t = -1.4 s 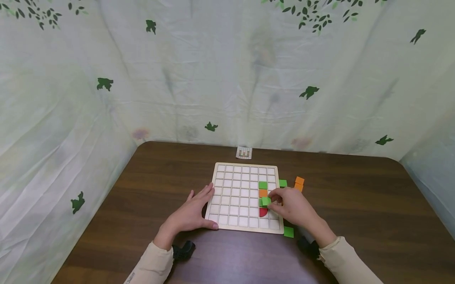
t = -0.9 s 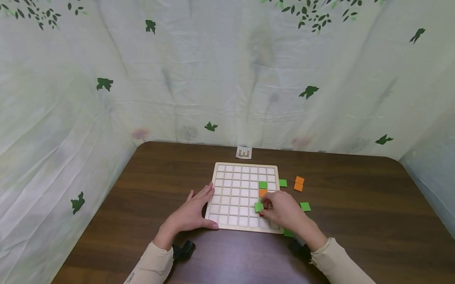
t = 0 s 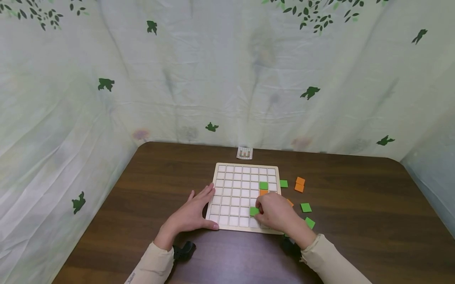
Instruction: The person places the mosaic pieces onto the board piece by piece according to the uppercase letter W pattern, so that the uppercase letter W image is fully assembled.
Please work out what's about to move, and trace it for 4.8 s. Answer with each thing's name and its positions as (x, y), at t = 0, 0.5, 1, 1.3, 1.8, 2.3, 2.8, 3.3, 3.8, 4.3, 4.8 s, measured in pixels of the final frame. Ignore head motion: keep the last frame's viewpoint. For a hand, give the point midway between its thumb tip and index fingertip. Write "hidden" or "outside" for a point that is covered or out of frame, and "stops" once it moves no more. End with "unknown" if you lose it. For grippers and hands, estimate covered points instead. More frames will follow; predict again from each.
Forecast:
orange square tile: (299, 188) (299, 188) (299, 188) (299, 188) (299, 188) (299, 188) (299, 188) (298, 189) (287, 190) (275, 195) (263, 201)
right hand: (251, 214) (249, 214) (256, 207) (268, 200) (289, 189) (293, 190) (294, 191) (293, 192) (282, 193) (270, 198) (258, 203)

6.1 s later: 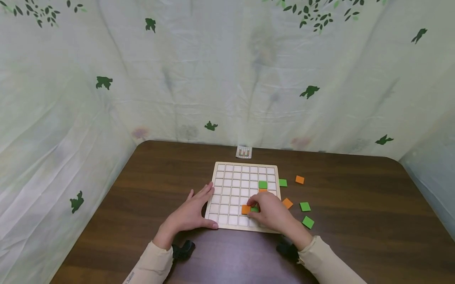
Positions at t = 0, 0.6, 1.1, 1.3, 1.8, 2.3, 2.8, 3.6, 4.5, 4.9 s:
right hand: (241, 211) (239, 211) (238, 211) (238, 211) (240, 211) (262, 205) (286, 204) (296, 207) stops

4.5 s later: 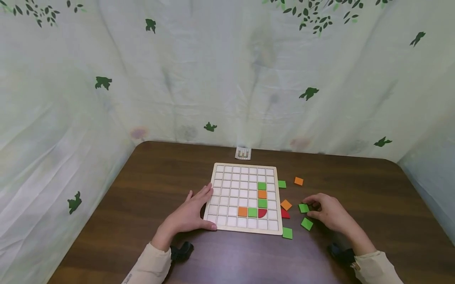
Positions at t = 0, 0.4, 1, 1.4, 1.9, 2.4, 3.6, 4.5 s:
green square tile: (304, 208) (303, 209) (292, 204) (277, 203) (263, 203) (256, 202) (245, 202) (243, 202)
right hand: (298, 210) (297, 210) (287, 206) (271, 204) (258, 204) (249, 203) (239, 202) (237, 202)

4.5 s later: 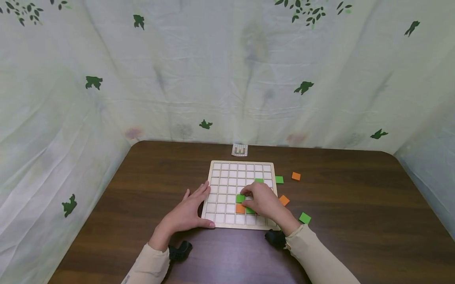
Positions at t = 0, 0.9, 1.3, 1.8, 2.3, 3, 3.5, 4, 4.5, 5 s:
orange square tile: (296, 176) (296, 176) (296, 176) (296, 176) (296, 176) (296, 177) (296, 176) (293, 175) (284, 174) (270, 179)
right hand: (234, 199) (254, 186) (269, 178) (285, 170) (289, 173) (290, 177) (290, 177) (287, 175) (278, 175) (264, 181)

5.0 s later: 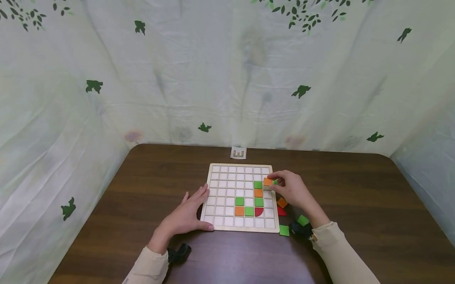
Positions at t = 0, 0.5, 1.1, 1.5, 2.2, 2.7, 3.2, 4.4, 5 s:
orange square tile: (268, 181) (255, 185) (245, 190) (242, 191) stops
right hand: (262, 183) (248, 187) (239, 191) (236, 191) (233, 192) (233, 192) (241, 187) (284, 199) (294, 210)

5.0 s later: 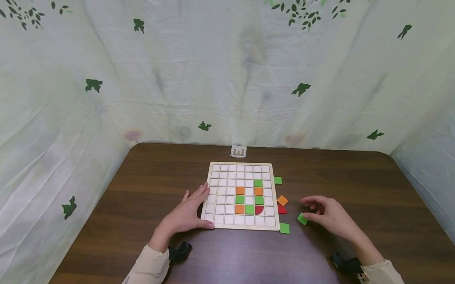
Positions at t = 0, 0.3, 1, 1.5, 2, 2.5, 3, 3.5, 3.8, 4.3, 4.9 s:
green square tile: (303, 219) (303, 219) (303, 219) (303, 219) (301, 217) (293, 212) (280, 209) (267, 209) (258, 210) (249, 209) (240, 210)
right hand: (294, 209) (295, 214) (295, 219) (296, 221) (294, 218) (286, 212) (274, 210) (261, 211) (252, 210) (242, 211) (233, 212)

